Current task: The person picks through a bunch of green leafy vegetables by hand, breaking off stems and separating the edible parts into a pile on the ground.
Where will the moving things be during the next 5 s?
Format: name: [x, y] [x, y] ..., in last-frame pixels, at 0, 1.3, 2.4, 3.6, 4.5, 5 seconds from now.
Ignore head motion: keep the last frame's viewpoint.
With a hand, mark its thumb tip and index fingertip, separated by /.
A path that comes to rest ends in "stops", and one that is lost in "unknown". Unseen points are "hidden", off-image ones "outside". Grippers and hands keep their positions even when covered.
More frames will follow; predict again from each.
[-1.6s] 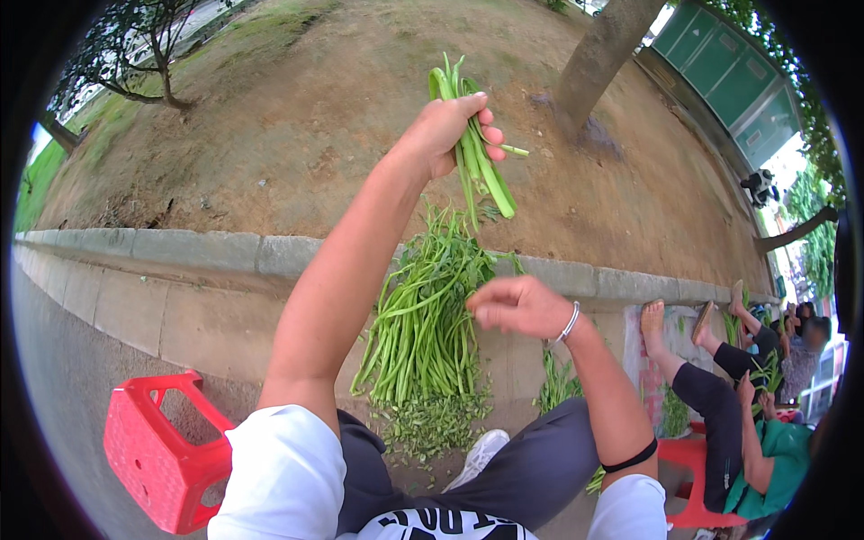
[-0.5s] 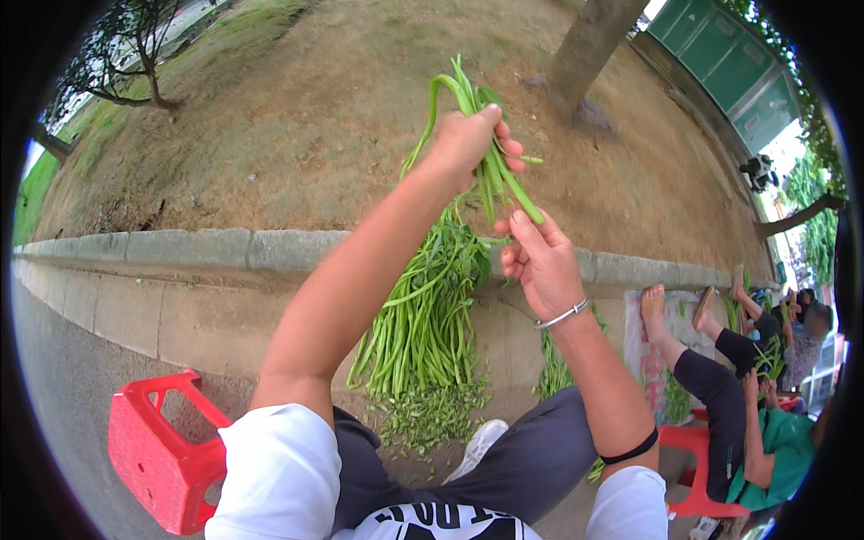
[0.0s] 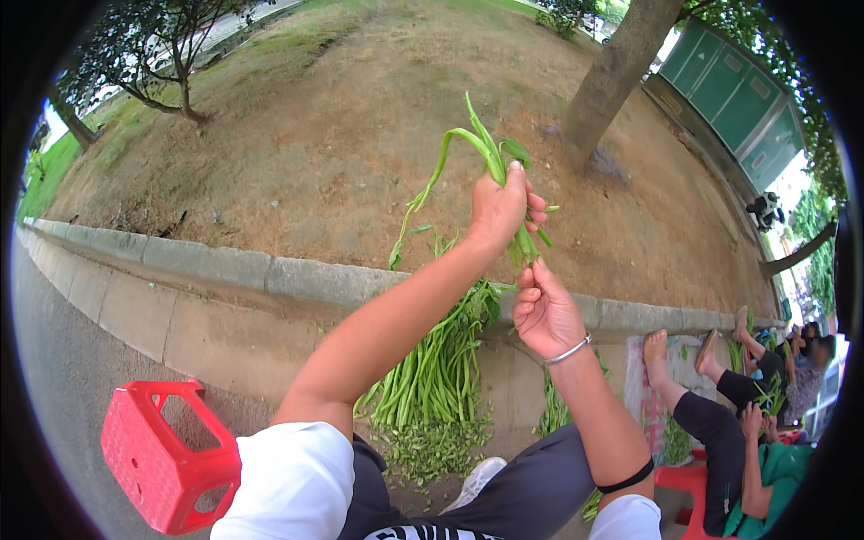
left hand: [518, 162]/[526, 187] [524, 173]/[532, 195] [532, 175]/[543, 196] [537, 179]/[537, 204] [513, 161]/[513, 179] [515, 152]/[512, 170]
right hand: [541, 262]/[535, 266] [551, 263]/[543, 264] [569, 259]/[560, 258] [533, 279]/[524, 287] [477, 332]/[472, 340] [522, 282]/[505, 284]

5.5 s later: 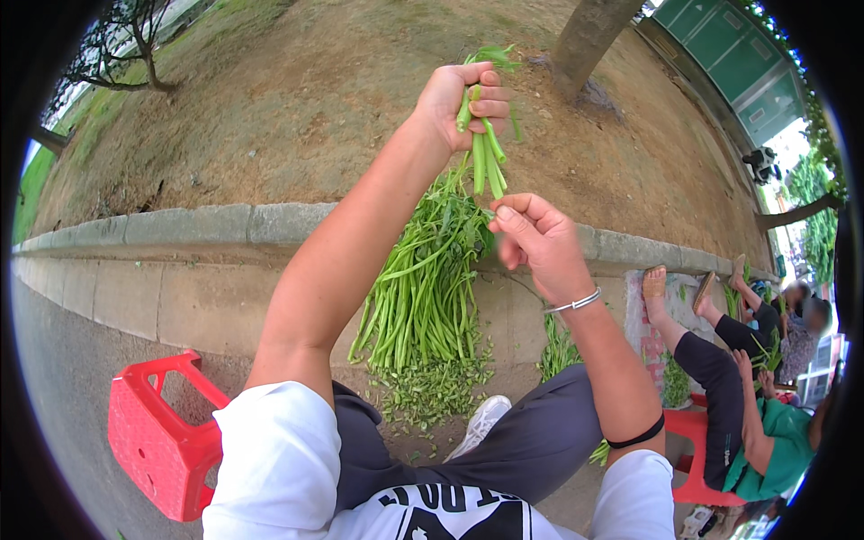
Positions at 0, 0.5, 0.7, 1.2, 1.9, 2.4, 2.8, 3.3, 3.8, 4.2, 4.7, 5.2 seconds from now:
bunch of green vegetable stems: [479, 116] [484, 126] [488, 128] [493, 127] [466, 106] [488, 125] [499, 127] [477, 126] [490, 133] [491, 121] [450, 94] [477, 111]
left hand: [491, 64]/[482, 78] [507, 78]/[495, 93] [515, 82]/[505, 96] [519, 80]/[510, 95] [474, 51]/[465, 63] [499, 72]/[495, 85] [509, 73]/[506, 87] [474, 75]/[470, 85] [495, 91]/[493, 102] [492, 82]/[493, 93] [446, 52]/[443, 61] [475, 66]/[478, 77]
right hand: [507, 208]/[496, 209] [505, 201]/[494, 209] [502, 207]/[493, 215] [532, 191]/[525, 194] [485, 248]/[484, 248] [525, 190]/[509, 192] [542, 186]/[534, 192] [507, 201]/[491, 202] [503, 210]/[488, 216] [522, 197]/[513, 204] [543, 196]/[534, 197] [493, 227]/[478, 228]

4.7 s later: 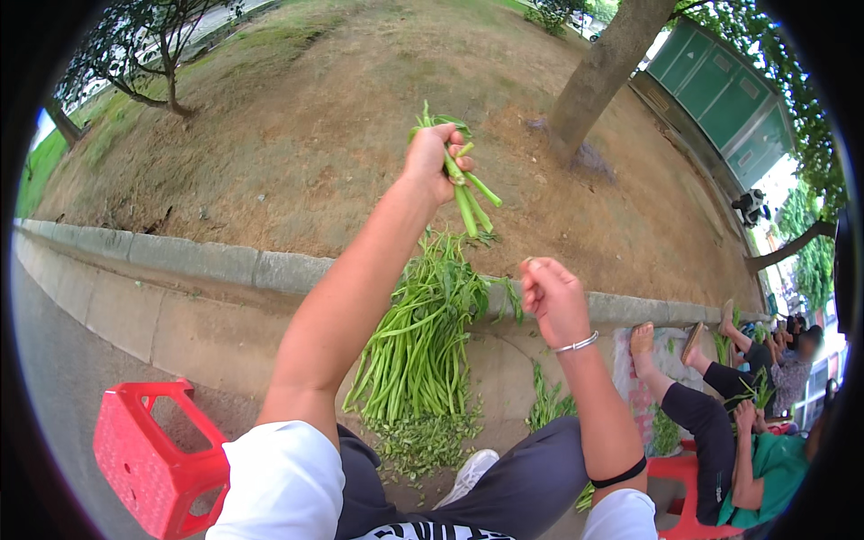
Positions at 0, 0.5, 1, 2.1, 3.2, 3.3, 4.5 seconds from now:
bunch of green vegetable stems: [455, 167] [478, 181] [485, 190] [488, 187] [465, 167] [466, 167] [507, 221]
left hand: [454, 126]/[451, 136] [479, 141]/[481, 153] [497, 156]/[500, 172] [499, 157]/[505, 175] [477, 144]/[481, 158] [479, 146]/[482, 160] [540, 208]/[533, 230]
right hand: [534, 265]/[526, 267] [489, 295]/[475, 295] [497, 276]/[482, 283] [519, 267]/[508, 275] [460, 378]/[447, 377] [461, 377]/[447, 375] [536, 248]/[517, 252]

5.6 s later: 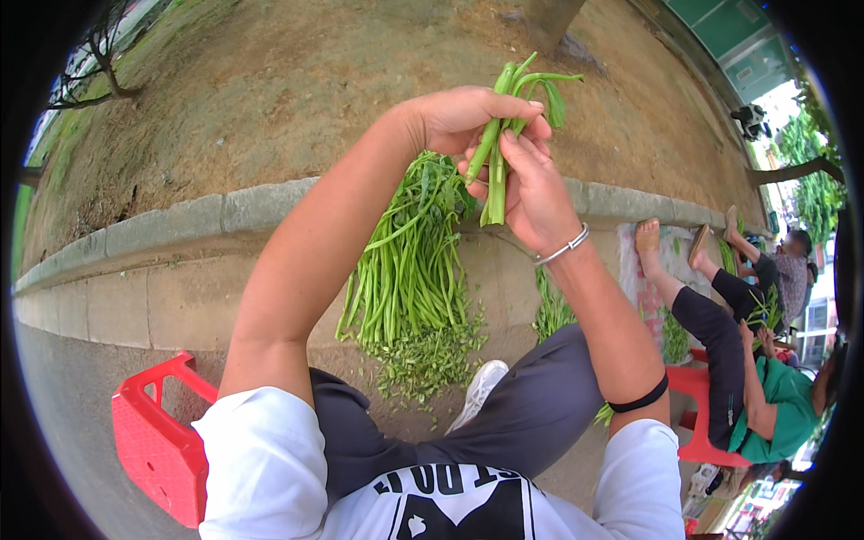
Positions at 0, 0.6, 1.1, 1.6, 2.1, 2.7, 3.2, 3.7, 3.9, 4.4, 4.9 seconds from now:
bunch of green vegetable stems: [502, 132] [531, 142] [564, 200] [593, 371] [577, 378] [566, 341] stops
left hand: [536, 109]/[543, 137] [559, 100]/[552, 149] [486, 58]/[501, 92] [488, 115]/[473, 119] [465, 109]/[461, 113] [439, 95]/[438, 100] [375, 180]/[367, 187] [359, 278]/[340, 265] [355, 282]/[336, 268] [392, 300]/[389, 283] [424, 293]/[434, 271]
right hand: [510, 133]/[485, 133] [537, 128]/[511, 133] [608, 244]/[586, 251] [577, 415]/[569, 420] [544, 441]/[546, 443] [540, 449]/[539, 448] [579, 419]/[582, 416] [508, 363]/[511, 359] [484, 320]/[488, 311] [426, 266]/[445, 252] [451, 265]/[449, 260]

